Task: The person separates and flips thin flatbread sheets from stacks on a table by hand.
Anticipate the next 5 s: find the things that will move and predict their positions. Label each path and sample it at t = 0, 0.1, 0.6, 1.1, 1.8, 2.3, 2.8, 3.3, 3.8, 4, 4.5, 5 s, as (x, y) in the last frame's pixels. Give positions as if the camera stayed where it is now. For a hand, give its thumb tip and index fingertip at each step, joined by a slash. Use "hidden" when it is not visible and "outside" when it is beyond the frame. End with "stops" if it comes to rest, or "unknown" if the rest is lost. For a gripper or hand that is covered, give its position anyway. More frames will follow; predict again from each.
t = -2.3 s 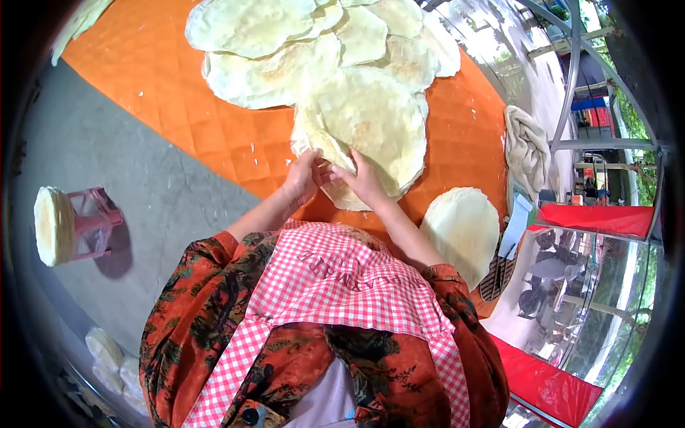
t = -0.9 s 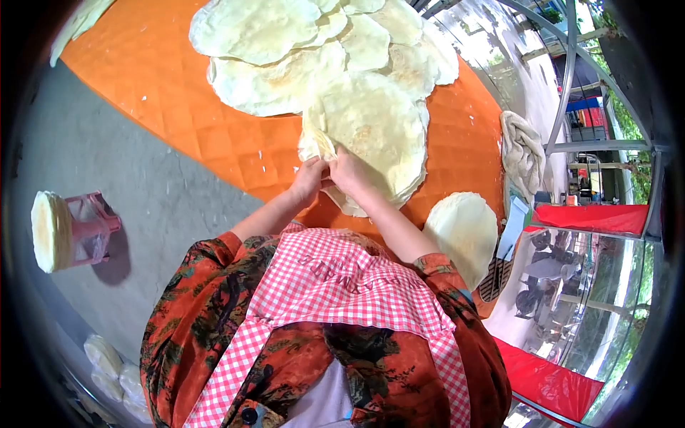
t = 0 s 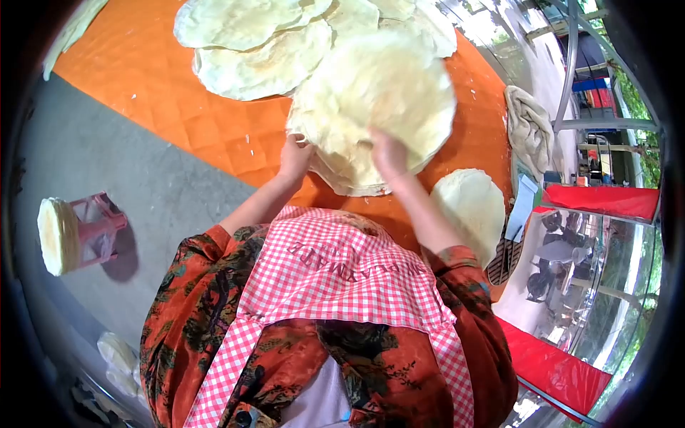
stack of thin round flatbreads: (370, 107) (363, 116) (363, 119) (363, 119) (376, 117) (368, 115) (364, 117) (371, 126) (366, 127) (361, 124) stops
left hand: (312, 146)/(305, 139) (316, 148)/(312, 144) (327, 158)/(331, 157) (336, 158)/(325, 137) (336, 151)/(315, 136) (325, 152)/(314, 147) (326, 147)/(326, 148) (312, 150)/(312, 151) (322, 171)/(315, 172) (323, 173)/(314, 172) (324, 176)/(328, 165) (332, 179)/(329, 168)
right hand: (378, 134)/(374, 131) (366, 148)/(360, 141) (375, 142)/(372, 131) (357, 160)/(359, 142) (537, 26)/(545, 25) (386, 148)/(377, 136) (356, 168)/(359, 144) (399, 133)/(390, 125) (384, 151)/(377, 143) (357, 170)/(353, 152) (352, 185)/(360, 153) (369, 156)/(363, 147)

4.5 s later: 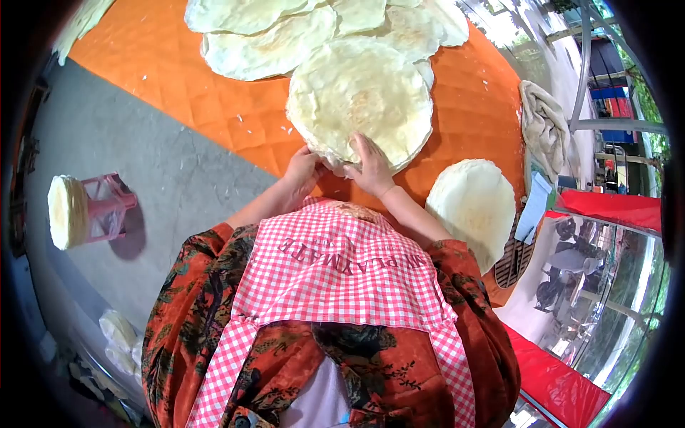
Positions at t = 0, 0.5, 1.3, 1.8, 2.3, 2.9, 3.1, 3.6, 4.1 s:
stack of thin round flatbreads: (361, 105) (360, 101) (384, 78) (360, 107) (394, 70) (361, 118) (359, 118) (357, 128) (420, 140)
left hand: (321, 155)/(326, 145) (330, 159)/(328, 149) (330, 157)/(330, 151) (330, 158)/(335, 151) (296, 119)/(287, 106) (306, 125)/(309, 120) (312, 130)/(314, 118) (296, 130)/(298, 119) (350, 111)/(357, 95)
right hand: (350, 165)/(358, 132) (369, 137)/(363, 127) (425, 89)/(415, 79) (354, 167)/(356, 146) (461, 59)/(453, 41) (424, 126)/(417, 127) (414, 130)/(416, 132) (419, 148)/(412, 142) (489, 182)/(488, 168)

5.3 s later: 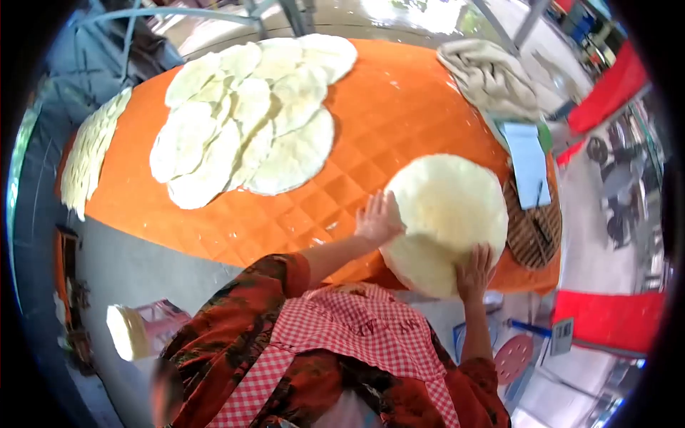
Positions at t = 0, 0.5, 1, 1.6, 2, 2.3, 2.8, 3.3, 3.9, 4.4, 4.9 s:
stack of thin round flatbreads: (444, 223) (447, 205) stops
bunch of thin flatbread sheets: (193, 78) (193, 78) (191, 83) (184, 139) (189, 151) (187, 153) (210, 112) (187, 95) (207, 124) (228, 87) (227, 88)
left hand: (402, 227)/(386, 191) (182, 194)/(177, 189) (145, 186)/(139, 186) stops
right hand: (460, 263)/(479, 245) (367, 192)/(367, 191) (200, 81)/(203, 82) (194, 109)/(199, 106) (194, 115)/(202, 107) (188, 114)/(194, 103) (224, 84)/(229, 77) (173, 71)/(176, 68) (217, 99)/(220, 89) (246, 61)/(252, 55) (238, 67)/(244, 68)

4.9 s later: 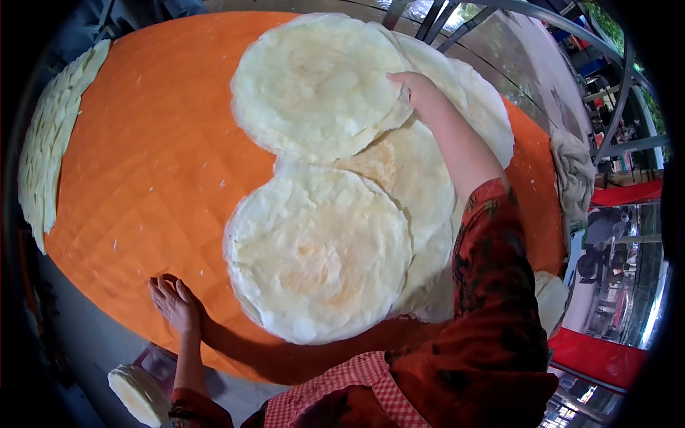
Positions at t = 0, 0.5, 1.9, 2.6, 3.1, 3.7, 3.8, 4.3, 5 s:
bunch of thin flatbread sheets: (319, 88) (310, 150) (369, 186) (464, 284) (433, 312) (454, 317) (448, 312) (453, 325) (437, 312)
left hand: (175, 284)/(158, 277) (177, 283)/(158, 278) (177, 282)/(158, 277) (225, 323)/(221, 317) (370, 336)/(366, 321) (423, 338)/(421, 327) (411, 334)/(411, 322) (385, 343)/(378, 338) (408, 340)/(407, 332)
right hand: (386, 77)/(384, 77) (442, 7)/(424, 4) (438, 162)/(434, 153) (455, 355)/(453, 338) (416, 354)/(410, 348) (428, 339)/(433, 327) (479, 303)/(477, 303) (447, 344)/(445, 340) (471, 307)/(465, 307)

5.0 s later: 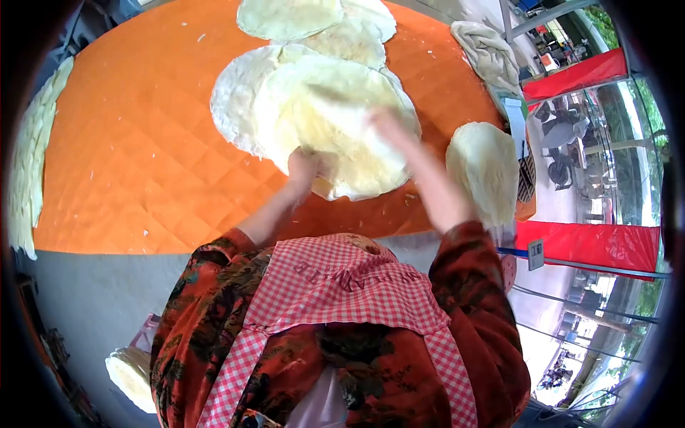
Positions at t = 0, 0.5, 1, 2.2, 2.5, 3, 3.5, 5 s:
bunch of thin flatbread sheets: (337, 126) (354, 111) (348, 109) (334, 126) (335, 124) (342, 106) (333, 118) (331, 121)
left hand: (319, 157)/(318, 154) (313, 163)/(311, 160) (310, 155)/(312, 155) (292, 144)/(290, 149) (297, 137)/(309, 142) (274, 138)/(264, 128) (278, 121)/(273, 124) (288, 149)/(286, 153)
right hand: (372, 119)/(368, 123) (434, 50)/(428, 54) (379, 113)/(373, 109) (361, 148)/(349, 135) (318, 167)/(327, 146) (355, 130)/(346, 123) (350, 129)/(348, 124) (347, 143)/(343, 134)

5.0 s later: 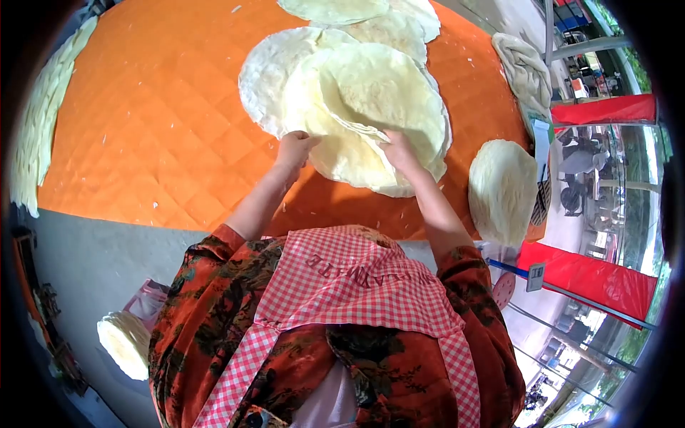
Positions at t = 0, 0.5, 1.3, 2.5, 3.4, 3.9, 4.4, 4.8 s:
bunch of thin flatbread sheets: (366, 118) (365, 113) (364, 112) (362, 110) (356, 109) (358, 101) (359, 107) (369, 105)
left hand: (317, 141)/(314, 144) (324, 132)/(329, 132) (316, 137)/(318, 135) (332, 143)/(316, 129) (324, 142)/(319, 137) (311, 125)/(320, 124) (322, 146)/(322, 140) (319, 147)/(321, 141)
right hand: (379, 143)/(375, 133) (362, 148)/(367, 141) (382, 136)/(374, 127) (355, 144)/(361, 141) (520, 7)/(517, 4) (351, 164)/(347, 142) (427, 128)/(435, 129) (432, 95)/(429, 86)

